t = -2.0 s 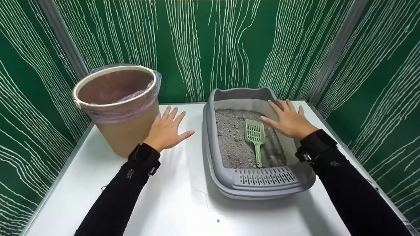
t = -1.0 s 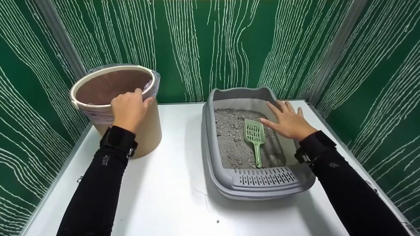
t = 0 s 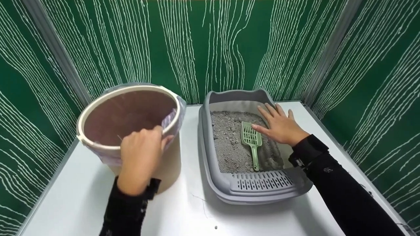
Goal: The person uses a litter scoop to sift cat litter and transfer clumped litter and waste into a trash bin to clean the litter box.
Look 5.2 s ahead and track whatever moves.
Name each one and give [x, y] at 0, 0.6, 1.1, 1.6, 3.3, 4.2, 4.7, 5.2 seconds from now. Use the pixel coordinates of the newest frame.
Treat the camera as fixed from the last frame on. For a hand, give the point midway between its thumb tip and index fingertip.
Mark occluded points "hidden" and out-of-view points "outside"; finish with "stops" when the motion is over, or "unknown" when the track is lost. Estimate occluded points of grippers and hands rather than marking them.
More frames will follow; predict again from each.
tan trash bin with plastic liner: [136, 136] [148, 144] [149, 143] [149, 143] [158, 143] stops
green slotted litter scoop: [252, 140] [252, 140] [252, 140] [250, 136] hidden [258, 139] [257, 133] [258, 129]
left hand: [174, 135] [188, 153] [192, 149] [192, 149] [202, 148] stops
right hand: [264, 115] [263, 117] [261, 134] [261, 153] unknown

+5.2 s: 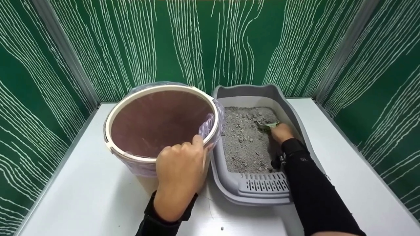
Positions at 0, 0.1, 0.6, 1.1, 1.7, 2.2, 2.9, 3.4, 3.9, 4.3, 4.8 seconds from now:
tan trash bin with plastic liner: [164, 141] [164, 142] [164, 141] [166, 130] stops
green slotted litter scoop: [268, 127] [268, 122] [262, 108] [260, 110] [262, 105] [258, 87] [256, 83] [256, 81] [222, 68] [197, 82] [187, 87]
left hand: [212, 146] [212, 146] [211, 146] [208, 131] [206, 126] stops
right hand: [281, 129] [281, 127] [279, 114] [277, 115] [279, 110] [278, 92] [277, 90] [278, 88] [248, 73] [225, 85] [217, 86]

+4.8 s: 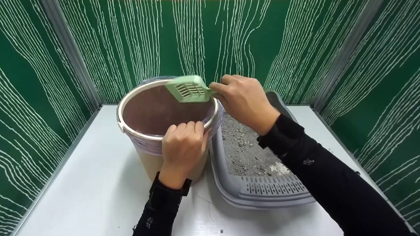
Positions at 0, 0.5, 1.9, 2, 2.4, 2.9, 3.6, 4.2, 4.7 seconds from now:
green slotted litter scoop: [192, 90] hidden [254, 146] [253, 144] [255, 139] [257, 122] [257, 119] stops

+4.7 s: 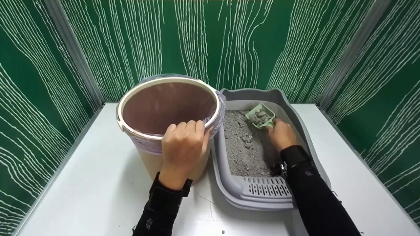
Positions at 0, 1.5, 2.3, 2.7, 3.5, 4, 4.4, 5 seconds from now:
green slotted litter scoop: [262, 117] [252, 79] [193, 92] [187, 93] [255, 147] [251, 152] [245, 142] [247, 134]
right hand: [278, 123] [269, 91] [220, 96] [218, 95] [269, 146] [274, 149] [268, 144] [262, 136]

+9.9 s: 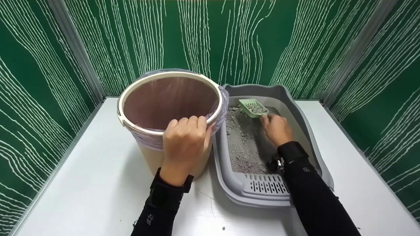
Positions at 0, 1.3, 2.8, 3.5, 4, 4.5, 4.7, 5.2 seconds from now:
green slotted litter scoop: [254, 109] [210, 83] [230, 64] [261, 165] [240, 163] [234, 146] [235, 141] [236, 136]
right hand: [272, 117] [234, 91] [255, 80] [279, 157] [255, 163] [254, 146] [253, 144] [251, 137]

